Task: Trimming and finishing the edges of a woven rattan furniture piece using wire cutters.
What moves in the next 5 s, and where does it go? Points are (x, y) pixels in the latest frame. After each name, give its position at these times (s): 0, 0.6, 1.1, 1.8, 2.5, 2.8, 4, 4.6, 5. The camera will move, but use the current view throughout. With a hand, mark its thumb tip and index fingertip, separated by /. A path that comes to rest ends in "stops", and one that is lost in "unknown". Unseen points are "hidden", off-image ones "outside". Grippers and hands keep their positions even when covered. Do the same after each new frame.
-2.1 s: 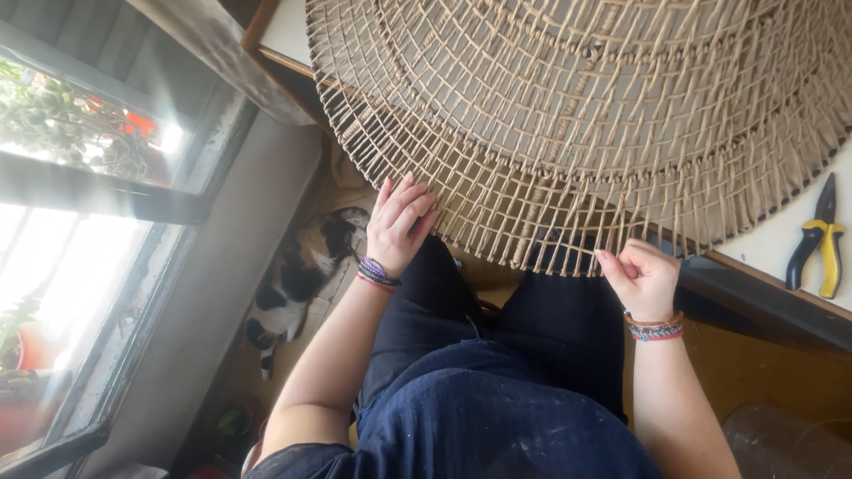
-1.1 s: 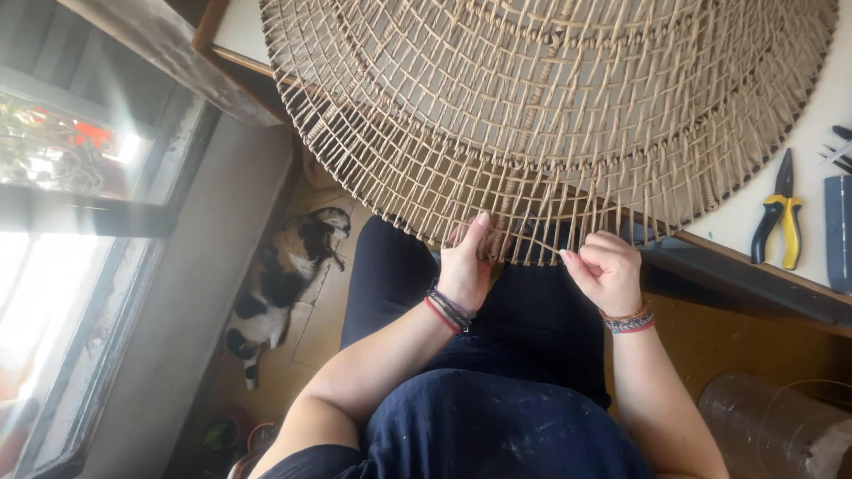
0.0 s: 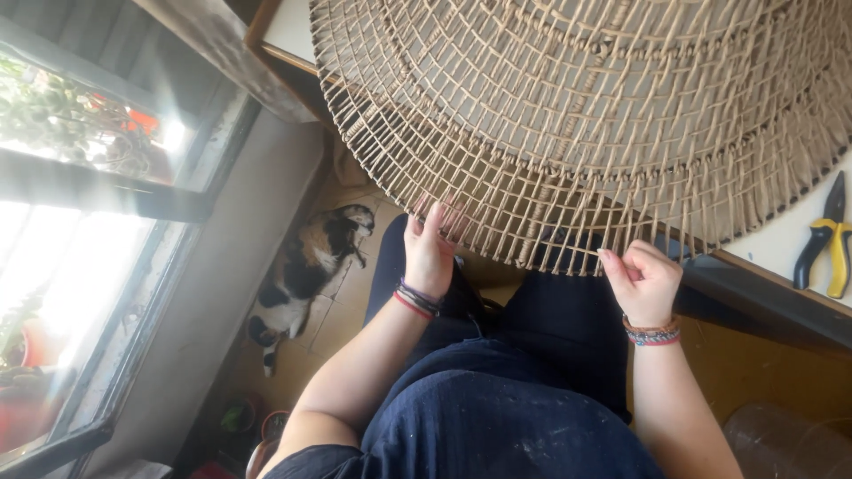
yellow and black pliers: (831, 230) (831, 230) (831, 230) (831, 230) (831, 230) (835, 229) (474, 265) (517, 302) (495, 279)
loose rattan strand: (570, 247) (602, 258) (528, 264) (651, 287) (539, 358) (536, 362) (419, 264) (443, 330) (435, 314)
left hand: (444, 207)/(436, 197) (400, 205)/(428, 192) (345, 146)/(376, 153) (510, 250)/(515, 218) (638, 240)/(651, 259) (611, 257)/(617, 281) (443, 203)/(441, 200) (482, 244)/(472, 240) (480, 222)/(462, 221)
right hand: (604, 246)/(634, 284) (646, 268)/(661, 254) (560, 289)/(563, 286) (553, 284)/(558, 279) (620, 339)/(625, 322) (784, 263)/outside (478, 307)/(452, 285) (526, 338)/(520, 328) (504, 319)/(477, 301)

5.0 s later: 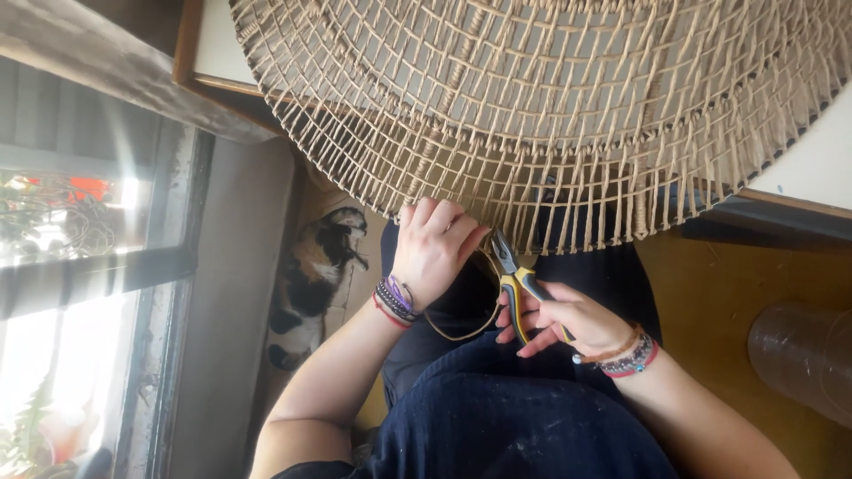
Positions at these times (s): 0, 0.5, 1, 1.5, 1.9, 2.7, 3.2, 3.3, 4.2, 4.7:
yellow and black pliers: (516, 281) (596, 302) (550, 283) (624, 290) (590, 284) (656, 297) (609, 271) (607, 267) (664, 265) (658, 278)
loose rattan strand: (463, 337) (462, 324) (476, 318) (393, 270) (384, 283) (396, 287) (402, 295) (401, 294) (394, 295) (423, 291)
left hand: (487, 227)/(467, 229) (475, 243)/(462, 219) (504, 239)/(496, 246) (508, 247)/(486, 229) (544, 240)/(531, 241) (549, 249)/(533, 231) (564, 237)/(548, 245) (565, 237)/(547, 247) (572, 247)/(579, 211) (598, 240)/(581, 245)
right hand: (536, 321)/(501, 305) (608, 340)/(611, 303) (566, 313)/(537, 303) (634, 310)/(634, 291) (608, 325)/(578, 302) (662, 327)/(664, 295) (637, 308)/(596, 296) (638, 304)/(596, 295) (667, 298)/(676, 271) (681, 312)/(649, 303)

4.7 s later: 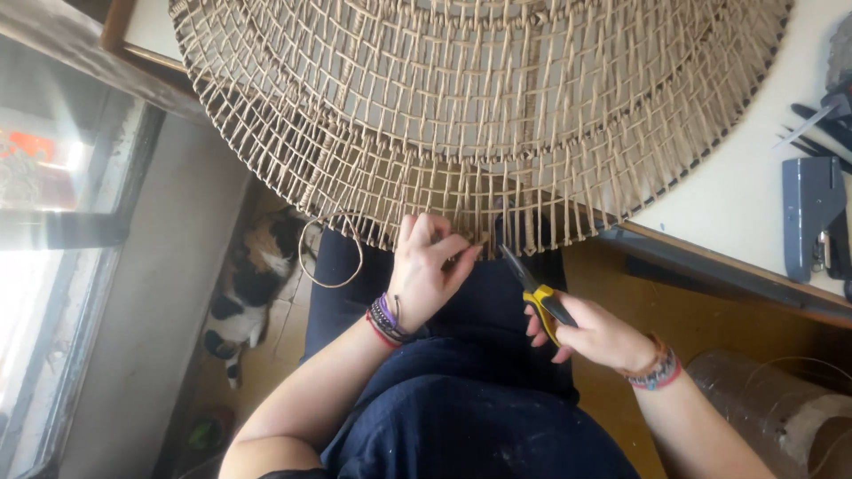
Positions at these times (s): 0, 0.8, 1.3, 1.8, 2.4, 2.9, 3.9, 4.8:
yellow and black pliers: (539, 295) (559, 286) (549, 265) (667, 265) (738, 198) stops
loose rattan strand: (319, 282) (319, 284) (322, 286) (561, 221) (590, 222) (512, 223) (504, 226) (516, 225)
left hand: (480, 250)/(467, 253) (519, 243)/(504, 244) (517, 243)/(495, 234) (500, 241)/(482, 236) (339, 237)/(317, 230) (356, 248)/(335, 257) (429, 251)/(433, 247) (417, 256)/(411, 230)
right hand: (559, 332)/(534, 321) (577, 322)/(553, 309) (578, 296)/(553, 297) (670, 286)/(682, 267) (711, 217)/(746, 213) (536, 228)/(554, 229) (529, 225)/(555, 241) (548, 227)/(586, 253)

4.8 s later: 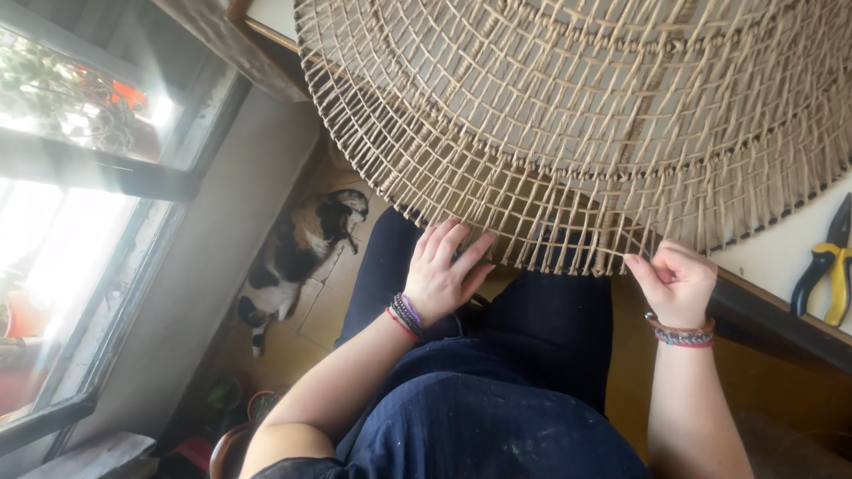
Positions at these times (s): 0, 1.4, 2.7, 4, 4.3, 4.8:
loose rattan strand: (592, 249) (601, 243) (592, 255) (642, 260) stops
left hand: (490, 263)/(492, 237) (519, 282)/(543, 248) (541, 276)/(556, 241) (480, 241)/(487, 254) stops
right hand: (631, 256)/(667, 289) (631, 238)/(660, 277) (625, 257)/(665, 290) (514, 266)/(525, 258) (510, 265)/(531, 261) (508, 264)/(531, 262)

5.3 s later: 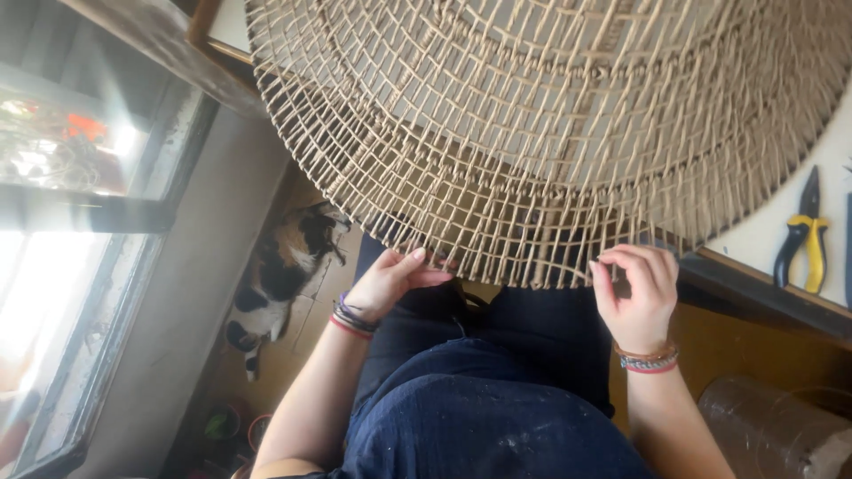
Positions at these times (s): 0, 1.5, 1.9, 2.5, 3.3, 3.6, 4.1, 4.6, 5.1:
yellow and black pliers: (805, 226) (805, 226) (802, 234) (653, 270) (504, 282) (535, 293) (511, 270) (554, 310) (537, 282)
loose rattan strand: (570, 269) (636, 271) (650, 308) (464, 242) (475, 237) (464, 264) (463, 267) (513, 254) (510, 235)
left hand: (424, 247)/(428, 261) (629, 291)/(642, 254) (633, 313)/(626, 306) (455, 245)/(453, 243) (473, 238)/(464, 242) (464, 229)/(458, 227) (465, 224)/(462, 220) (523, 259)/(507, 251) (512, 237)/(494, 239)
right hand: (591, 260)/(601, 260) (667, 265)/(664, 260) (781, 246)/(832, 251) (660, 291)/(635, 269) (507, 323)/(484, 299) (537, 329)/(522, 314) (515, 310)/(502, 298) (561, 343)/(549, 329) (550, 321)/(522, 312)

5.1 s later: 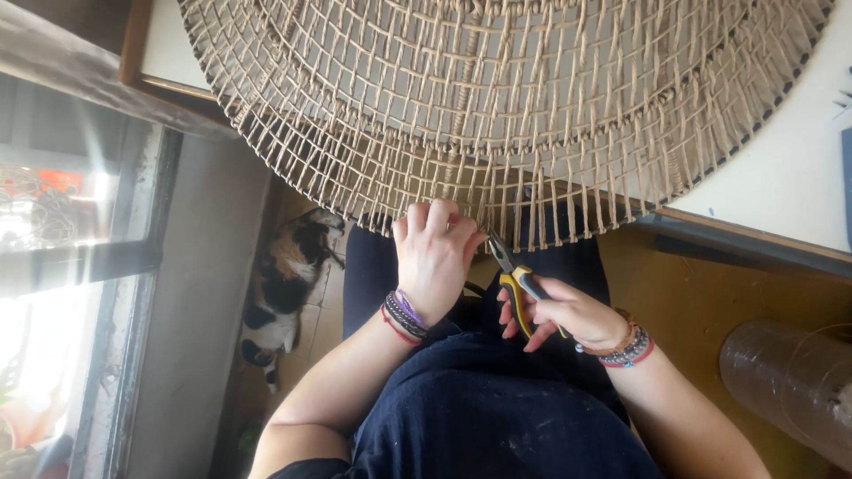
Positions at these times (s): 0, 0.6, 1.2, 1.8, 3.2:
yellow and black pliers: (515, 278) (575, 299) (562, 284) (548, 270) (584, 259)
loose rattan strand: (479, 234) (523, 251) (512, 246) (506, 235) (532, 222)
left hand: (482, 236)/(463, 241) (518, 249)/(508, 242) (506, 251)/(496, 252) (499, 243)/(490, 244) (537, 246)/(527, 226)
right hand: (533, 316)/(505, 310) (579, 331)/(573, 321) (577, 324)/(549, 316) (569, 308)/(530, 294) (596, 291)/(579, 283)

